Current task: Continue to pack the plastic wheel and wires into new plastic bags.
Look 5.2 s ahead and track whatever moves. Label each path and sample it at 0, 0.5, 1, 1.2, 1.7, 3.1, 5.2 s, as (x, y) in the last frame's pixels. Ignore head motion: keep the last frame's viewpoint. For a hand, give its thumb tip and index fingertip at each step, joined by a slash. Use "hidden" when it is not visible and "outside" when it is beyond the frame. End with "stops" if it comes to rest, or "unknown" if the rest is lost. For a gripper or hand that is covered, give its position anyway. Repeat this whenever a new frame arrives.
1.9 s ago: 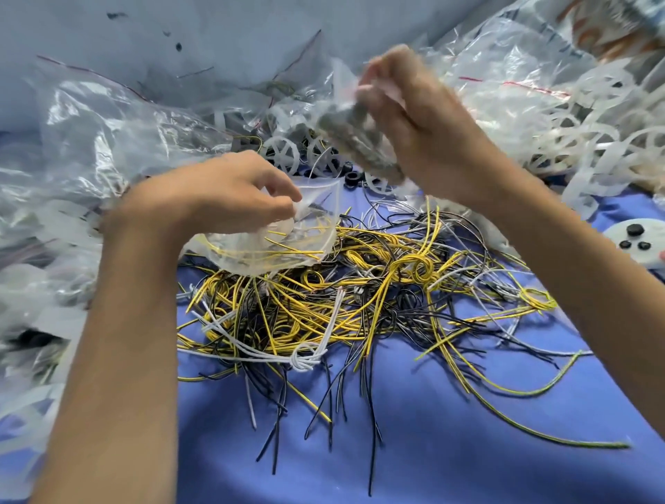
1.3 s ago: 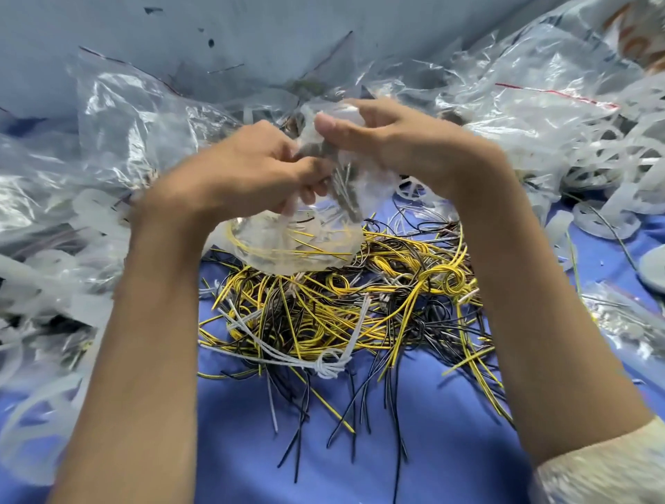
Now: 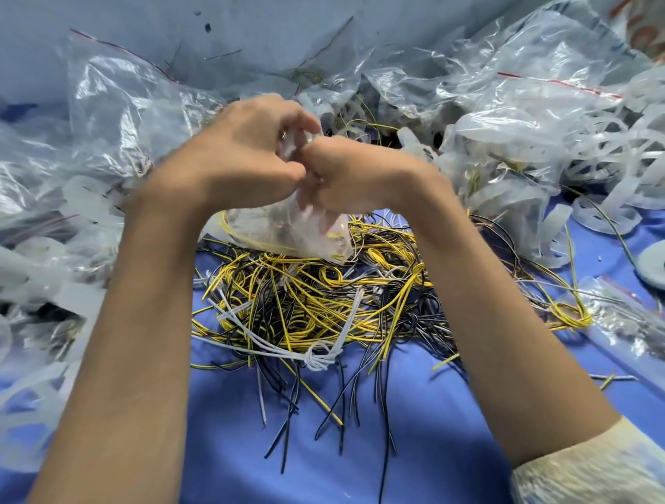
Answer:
clear zip bag filled with wheels and wires: (283, 229) (288, 223) (285, 217) (287, 203) (308, 201) (327, 164) hidden
left hand: (297, 163)/(325, 128) (296, 169)/(350, 172) (295, 152)/(339, 144) (269, 140)/(330, 155) (305, 222)/(304, 207) (266, 110)/(244, 87) unknown
right hand: (314, 199)/(295, 200) (290, 197)/(284, 178) (286, 203)/(266, 182) (348, 176)/(325, 152) (378, 212)/(361, 196) (412, 128)/(413, 136) unknown

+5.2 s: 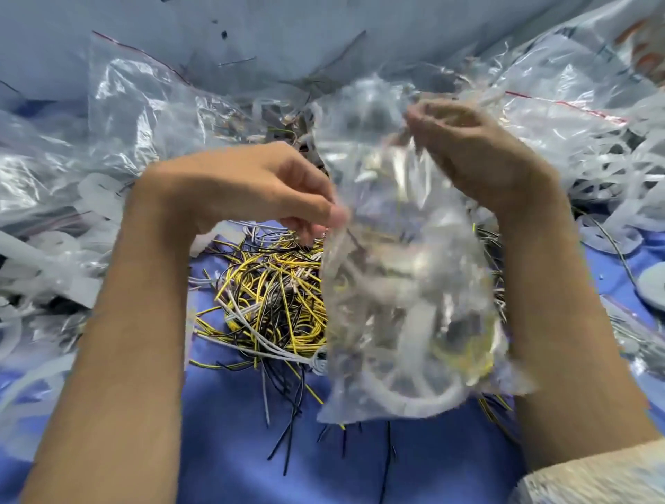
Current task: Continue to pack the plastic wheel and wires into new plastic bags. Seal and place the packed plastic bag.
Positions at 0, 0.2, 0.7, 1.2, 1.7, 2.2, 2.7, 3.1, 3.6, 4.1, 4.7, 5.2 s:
clear zip bag filled with wheels and wires: hidden hidden (390, 282) (389, 290) (388, 286) (387, 290) (387, 291) (386, 293) (386, 294) (386, 296) stops

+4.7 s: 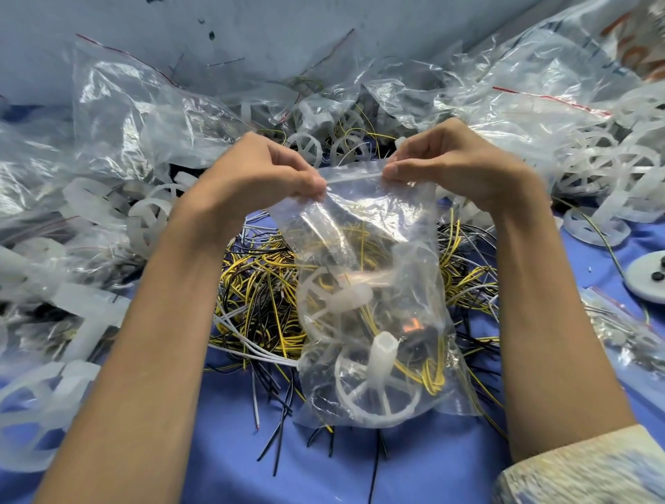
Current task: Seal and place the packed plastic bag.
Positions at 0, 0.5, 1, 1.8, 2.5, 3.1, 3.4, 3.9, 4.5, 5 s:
clear zip bag filled with wheels and wires: (372, 295) (371, 296) (374, 297) (374, 298) (377, 297) (374, 297) (368, 282) (416, 192) (454, 128) (454, 165)
left hand: (326, 186)/(327, 189) (336, 184)/(335, 188) (348, 181)/(342, 185) (351, 188)/(352, 186) (351, 186)/(351, 184) (341, 191)/(341, 189) (322, 170)/(321, 169) (309, 149)/(294, 147) (332, 178)/(322, 179) (338, 186)/(328, 191)
right hand: (380, 175)/(379, 180) (367, 179)/(366, 179) (368, 177)/(366, 173) (357, 180)/(356, 178) (346, 185)/(343, 179) (371, 183)/(375, 185) (360, 164)/(375, 179) (438, 110)/(438, 128) (461, 121)/(477, 113) (490, 131)/(512, 124)

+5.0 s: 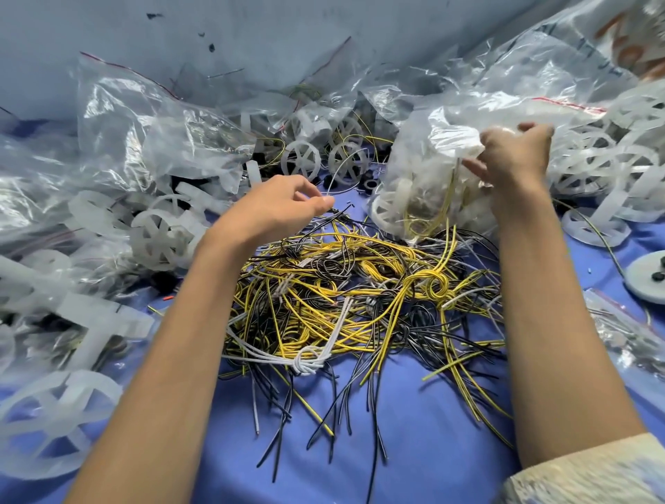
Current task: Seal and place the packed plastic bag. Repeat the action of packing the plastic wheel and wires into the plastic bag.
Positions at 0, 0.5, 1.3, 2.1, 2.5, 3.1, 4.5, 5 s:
clear zip bag filled with wheels and wires: (447, 171) (453, 155) stops
clear zip bag with red strip: (189, 146) (189, 146) (194, 145) (270, 248) (236, 206) (247, 261) (228, 260) (234, 263)
left hand: (334, 194)/(325, 198) (227, 162)/(221, 157) (224, 163)/(234, 170) (167, 263)/(249, 203) (206, 171)/(231, 150) (297, 192)/(304, 206) (272, 182)/(299, 198) (286, 186)/(303, 201)
right hand: (485, 136)/(507, 128) (319, 214)/(319, 213) (314, 208)/(315, 209) (367, 208)/(354, 196) (351, 161)/(349, 172) (328, 221)/(314, 226) (284, 273)/(259, 229) (268, 285)/(257, 244)

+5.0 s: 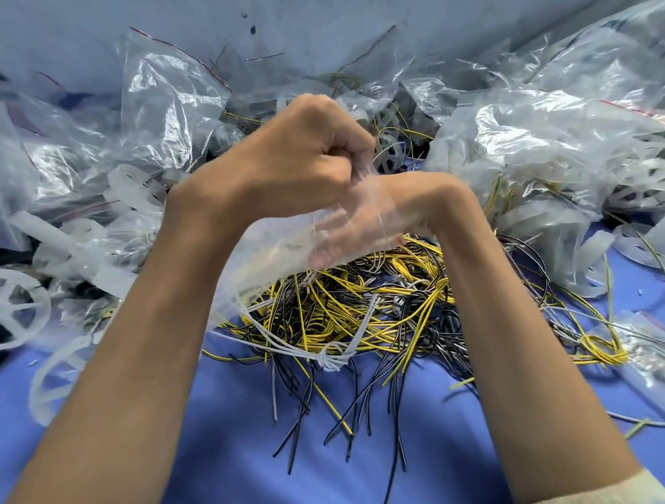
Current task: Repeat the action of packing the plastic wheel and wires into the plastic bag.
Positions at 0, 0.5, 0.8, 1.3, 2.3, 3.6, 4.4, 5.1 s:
clear zip bag with red strip: (291, 247) (287, 253) (279, 254) (290, 238) (292, 244) (284, 251) (280, 229) (305, 260)
white plastic spoked wheel: (386, 154) (386, 154) (386, 154) (386, 154) (365, 146) (383, 135) (365, 192) (346, 247)
left hand: (328, 173)/(348, 189) (332, 175)/(307, 194) (318, 165)/(296, 181) (327, 166)/(297, 172) (327, 166)/(303, 183) (328, 140)/(321, 172) (324, 126)/(320, 157) (388, 175)/(357, 186)
right hand: (299, 274)/(289, 231) (294, 283)/(274, 262) (301, 229)/(301, 239) (374, 183)/(389, 174) (354, 168)/(393, 94) (354, 131)/(345, 121) (352, 162)/(327, 190) (345, 230)/(342, 226)

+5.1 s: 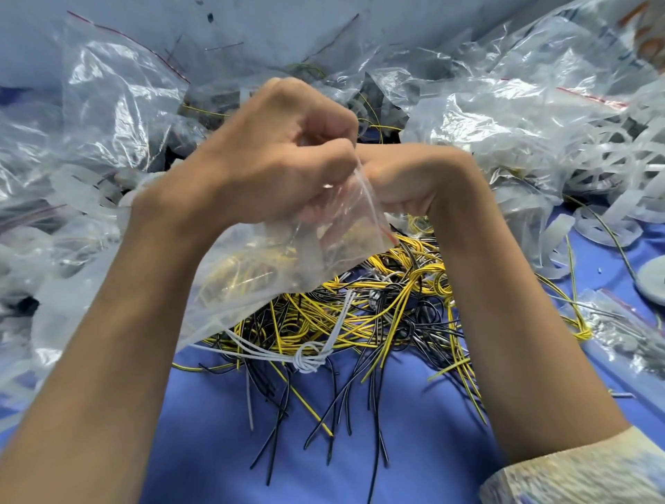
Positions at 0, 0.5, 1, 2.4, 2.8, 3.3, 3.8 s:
clear zip bag with red strip: (270, 260) (265, 266) (265, 272) (243, 277) (247, 284) (246, 287) (233, 283)
white plastic spoked wheel: (310, 244) (281, 258) (244, 275) (262, 276) (268, 281) (270, 282) (263, 284)
white plastic spoked wheel: hidden hidden hidden (300, 153) (306, 118) (318, 147) (335, 169)
left hand: (352, 166)/(322, 179) (354, 171)/(324, 181) (324, 167)/(312, 186) (305, 221)/(295, 236) (308, 231)/(300, 227) (295, 212)/(283, 221) (307, 175)/(296, 200)

